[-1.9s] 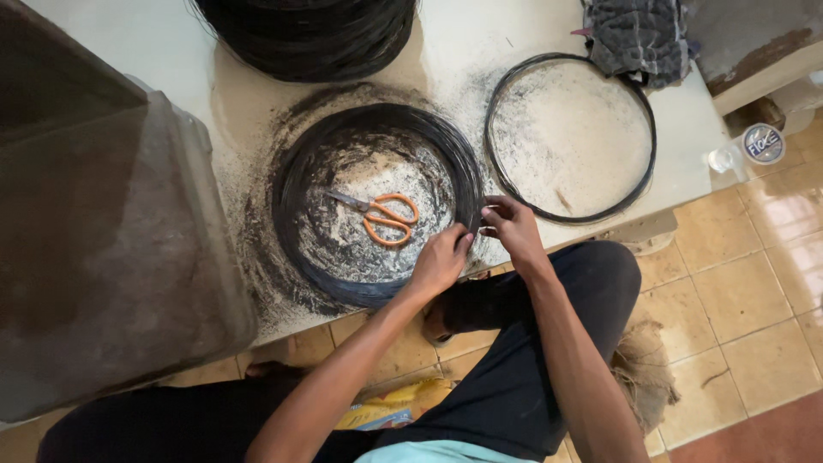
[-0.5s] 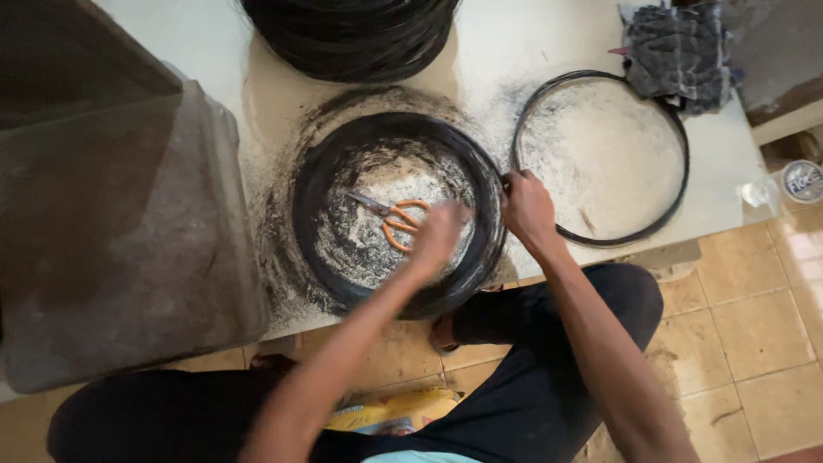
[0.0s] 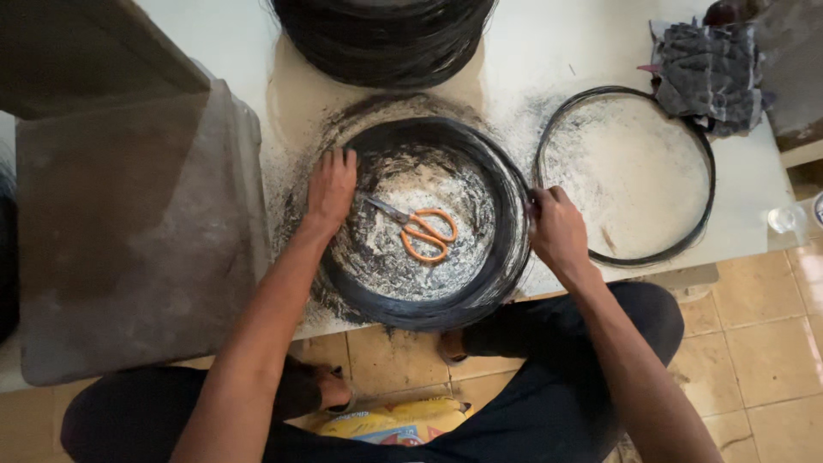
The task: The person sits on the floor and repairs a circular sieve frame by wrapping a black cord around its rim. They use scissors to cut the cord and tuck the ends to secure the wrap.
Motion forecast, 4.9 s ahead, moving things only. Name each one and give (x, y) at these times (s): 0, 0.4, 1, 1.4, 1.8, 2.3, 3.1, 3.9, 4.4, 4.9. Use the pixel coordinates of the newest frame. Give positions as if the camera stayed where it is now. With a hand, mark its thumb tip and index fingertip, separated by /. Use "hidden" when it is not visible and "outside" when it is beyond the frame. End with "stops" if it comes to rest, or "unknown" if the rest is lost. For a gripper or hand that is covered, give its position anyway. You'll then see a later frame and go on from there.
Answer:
left hand: (351, 168)/(346, 154) (352, 161)/(347, 145) (346, 164)/(346, 149) (343, 164)/(339, 146) (344, 162)/(339, 143) (338, 154)/(328, 149) (350, 155)/(333, 117) (342, 167)/(325, 165) (347, 299)/(350, 290) (361, 305)/(356, 291)
right hand: (527, 208)/(529, 198) (526, 210)/(530, 196) (535, 211)/(540, 196) (533, 208)/(539, 195) (528, 206)/(535, 197) (488, 144)/(487, 133) (499, 142)/(497, 135) (372, 316)/(369, 303) (373, 313)/(375, 304) (372, 302)/(375, 295)

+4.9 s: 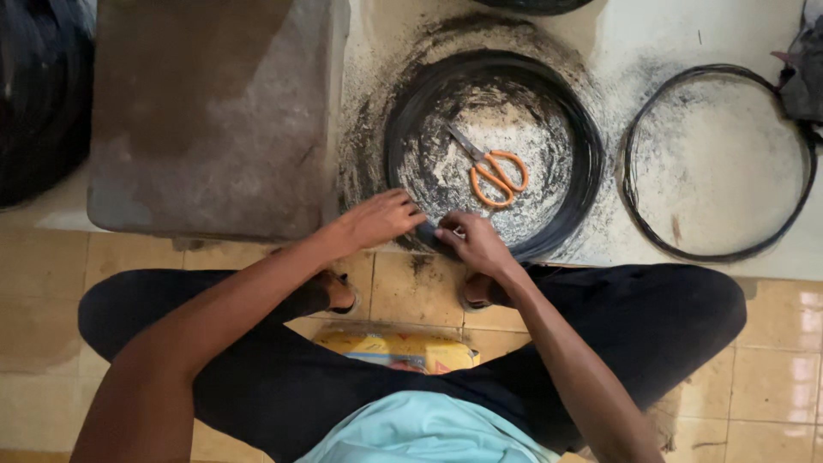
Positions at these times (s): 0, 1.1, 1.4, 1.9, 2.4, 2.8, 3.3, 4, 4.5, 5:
thick black wire coil: (494, 157) (498, 158) (495, 156) (492, 157) (495, 156) (499, 160) (496, 156) (506, 160) (453, 140) (270, 131)
left hand: (416, 235)/(415, 220) (439, 241)/(438, 236) (442, 250)/(450, 238) (445, 265)/(454, 236) (466, 266)/(472, 243) (471, 254)/(475, 245) (469, 248)/(473, 237) (450, 245)/(465, 241) (409, 264)/(426, 257) (264, 255)/(275, 228)
right hand: (436, 233)/(438, 226) (482, 265)/(481, 260) (499, 271)/(504, 252) (550, 226)/(565, 244) (562, 226)/(570, 233) (569, 232)/(571, 243) (570, 198)/(556, 204) (590, 202)/(592, 208) (564, 195)/(553, 210) (384, 147)/(385, 156)

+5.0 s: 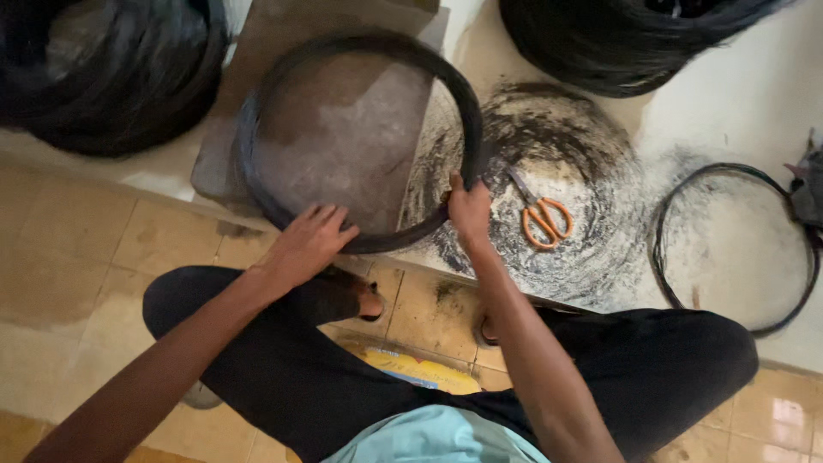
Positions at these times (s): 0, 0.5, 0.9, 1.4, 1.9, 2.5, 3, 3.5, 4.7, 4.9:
thin black wire coil: (733, 251) (733, 251) (729, 252) (660, 238) stops
left hand: (335, 247)/(353, 225) (380, 258)/(383, 243) (481, 284)/(512, 274) (533, 247)/(546, 238) (474, 211)/(456, 196) (430, 211)/(431, 208) (427, 212)/(427, 211) (444, 231)/(425, 219) (430, 250)/(451, 237) (427, 247)/(442, 240)
right hand: (459, 174)/(455, 183) (500, 197)/(496, 206) (657, 290)/(657, 281) (583, 253)/(592, 245) (511, 229)/(510, 227) (470, 211)/(467, 212) (474, 244)/(474, 244) (494, 213)/(496, 211) (475, 168)/(480, 161) (541, 141)/(528, 139)

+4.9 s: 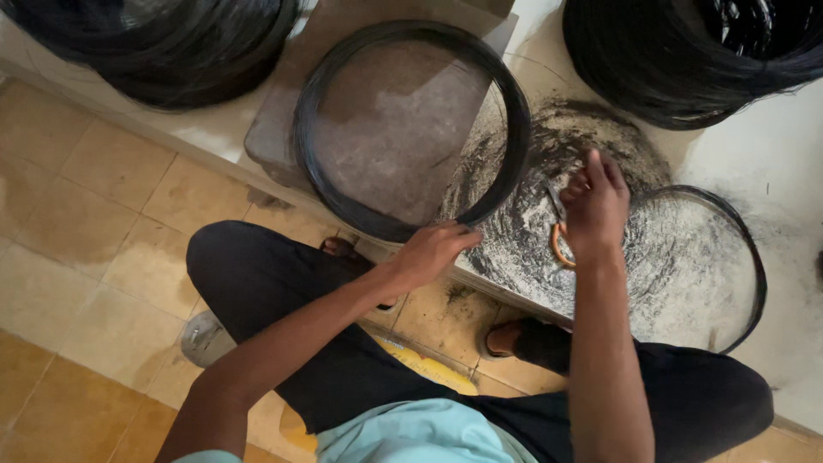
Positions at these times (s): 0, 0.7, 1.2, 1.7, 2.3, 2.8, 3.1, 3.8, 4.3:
orange-handled scissors: (561, 229) (561, 229) (561, 229) (561, 229) (561, 229) (570, 224) (567, 226) (565, 286) (492, 275)
left hand: (461, 243)/(477, 239) (360, 137)/(361, 147) (338, 122)/(341, 128) (357, 148)/(352, 121) (459, 232)/(474, 218) (454, 239)/(472, 223) (454, 233)/(472, 221) (456, 226)/(472, 214) (453, 236)/(471, 225)
right hand: (595, 155)/(582, 152) (605, 181)/(600, 179) (551, 196)/(548, 189) (506, 204)/(506, 199) (557, 241)/(573, 224) (563, 244)/(576, 242) (571, 254)/(583, 253) (530, 323)/(534, 287) (467, 276)/(472, 277)

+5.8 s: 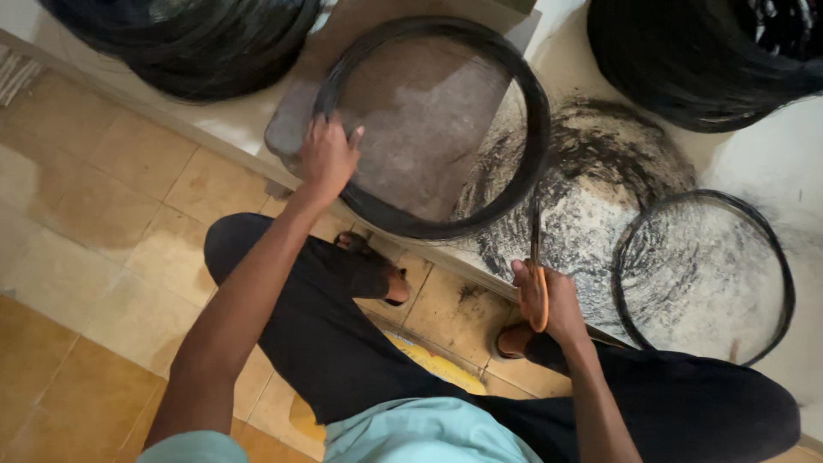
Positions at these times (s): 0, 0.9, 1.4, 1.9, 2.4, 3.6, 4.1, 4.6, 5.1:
thick black wire coil: (430, 127) (427, 126) (427, 126) (427, 126) (454, 127) (455, 117) stops
orange-handled scissors: (538, 266) (394, 236) (522, 241) (564, 237) stops
left hand: (360, 128)/(337, 120) (395, 128)/(393, 136) (371, 153)/(370, 161) (371, 146)/(371, 147) (368, 129)/(368, 129) (365, 122)/(366, 121) (401, 172)/(392, 185) (392, 144)/(392, 159) (403, 178)/(399, 161)
right hand: (514, 264)/(512, 290) (390, 241)/(429, 215) (498, 251)/(513, 253) (497, 218)/(501, 230) (509, 205)/(515, 203) (592, 143)/(586, 147) (743, 57)/(722, 57) (696, 127)/(689, 124) (737, 178)/(733, 171)

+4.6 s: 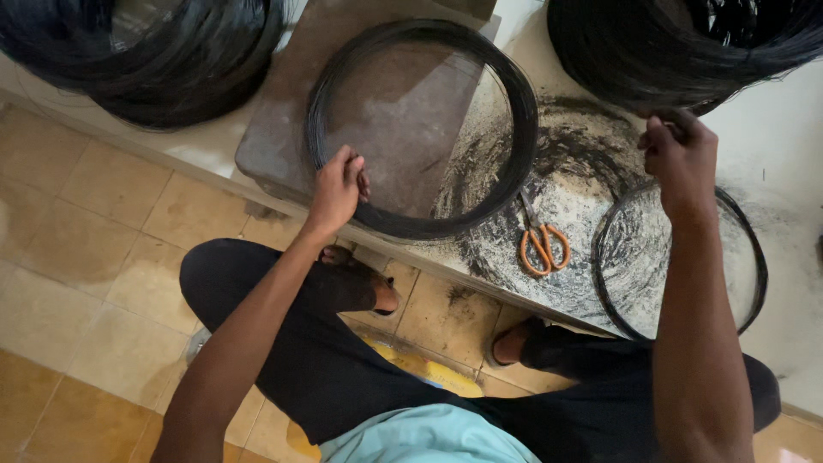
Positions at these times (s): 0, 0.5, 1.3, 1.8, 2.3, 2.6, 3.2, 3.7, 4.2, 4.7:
orange-handled scissors: (539, 237) (539, 237) (539, 239) (551, 255) (475, 270) (421, 252) (410, 251) (396, 252) (402, 254) (404, 265)
left hand: (360, 159)/(362, 174) (374, 192)/(370, 175) (383, 190)/(374, 155) (379, 204)/(376, 202) (400, 195)/(394, 189) (392, 190)/(385, 190) (391, 185)/(383, 190) (398, 196)/(390, 195) (389, 186)/(385, 192) (383, 194)/(386, 187)
right hand: (651, 121)/(644, 119) (696, 167)/(691, 161) (531, 264)/(555, 253) (539, 286)/(535, 276) (478, 306)/(488, 270) (432, 273)/(450, 237) (405, 259)/(434, 250) (383, 262)/(411, 262) (389, 255)/(405, 274) (389, 283)/(420, 270)

